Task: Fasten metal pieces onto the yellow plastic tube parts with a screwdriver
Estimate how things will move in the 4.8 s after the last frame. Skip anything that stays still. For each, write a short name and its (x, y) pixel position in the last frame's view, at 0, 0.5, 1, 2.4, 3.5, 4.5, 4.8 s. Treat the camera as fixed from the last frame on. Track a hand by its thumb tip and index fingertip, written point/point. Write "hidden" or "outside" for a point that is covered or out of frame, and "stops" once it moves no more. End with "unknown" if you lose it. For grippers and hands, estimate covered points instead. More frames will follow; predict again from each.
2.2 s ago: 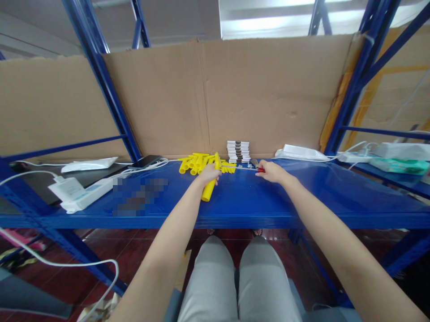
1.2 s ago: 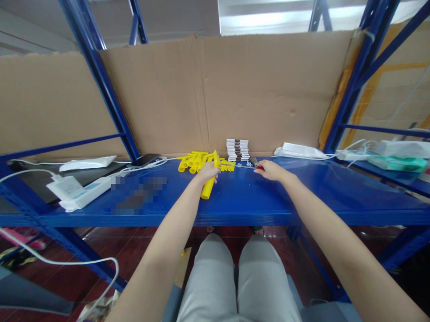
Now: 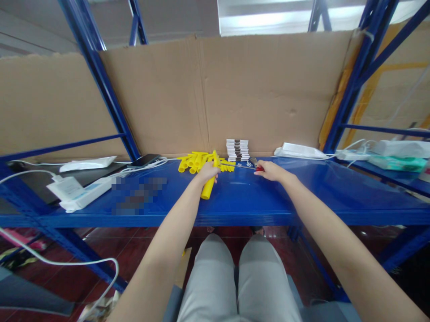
red-handled screwdriver: (253, 168) (253, 167) (253, 168) (254, 168) (262, 174) stops
right hand: (255, 172)/(256, 170) (256, 172)/(256, 170) (255, 170)/(256, 173) (257, 172)/(258, 170) (267, 175)/(266, 176) (236, 176)/(234, 174) (231, 175)/(229, 176)

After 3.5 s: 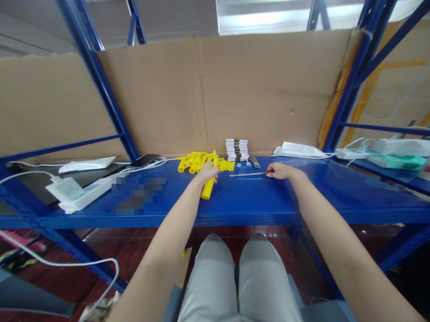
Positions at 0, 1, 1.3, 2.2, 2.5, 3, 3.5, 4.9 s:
right hand: (267, 175)/(266, 175) (236, 176)/(234, 174) (231, 175)/(229, 176) (230, 174)/(228, 176) (229, 174)/(228, 177) (226, 173)/(225, 176) (248, 162)/(247, 164) (256, 162)/(252, 164)

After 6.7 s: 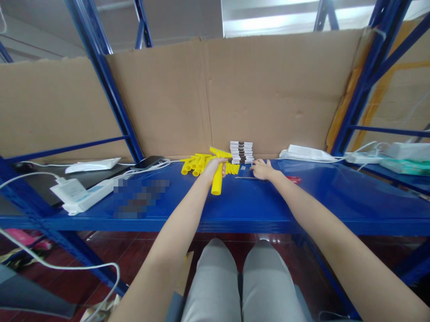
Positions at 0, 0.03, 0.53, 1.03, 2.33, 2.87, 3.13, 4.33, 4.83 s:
red-handled screwdriver: (267, 179) (267, 179) (267, 179) (267, 179) (266, 170) stops
left hand: (228, 159)/(224, 161) (229, 160)/(224, 161) (232, 169)/(231, 167) (229, 173)/(231, 168) (232, 175)/(230, 165) (231, 173)/(229, 162) (231, 172)/(229, 163) (229, 171)/(228, 161) (228, 169)/(227, 159)
right hand: (254, 170)/(249, 170) (253, 170)/(248, 170) (251, 169)/(244, 167) (264, 166)/(262, 169) (269, 173)/(272, 173) (269, 172)/(272, 173) (269, 172)/(272, 173) (269, 171)/(271, 172) (267, 172)/(269, 170)

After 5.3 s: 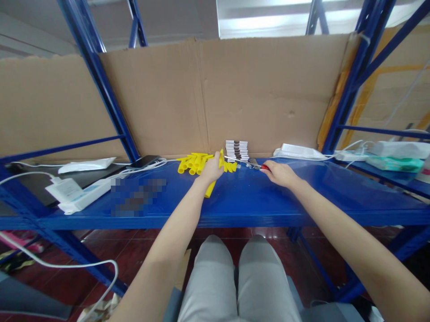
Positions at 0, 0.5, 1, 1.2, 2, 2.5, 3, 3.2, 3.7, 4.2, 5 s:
yellow T-shaped plastic tube: (214, 176) (215, 177) (215, 175) (215, 175) (217, 166) stops
left hand: (221, 166)/(221, 156) (221, 166)/(221, 155) (221, 166)/(220, 155) (221, 166)/(221, 155) (219, 163)/(220, 149) (220, 160)/(222, 145) (218, 161)/(220, 147) (219, 162)/(221, 148) stops

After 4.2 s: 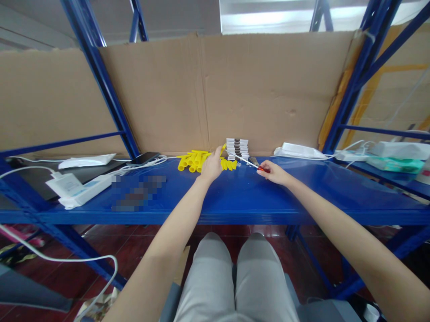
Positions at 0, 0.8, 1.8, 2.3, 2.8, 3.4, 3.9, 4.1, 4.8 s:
left hand: (218, 160)/(222, 147) (218, 161)/(222, 149) (217, 164)/(221, 152) (216, 168)/(221, 156) stops

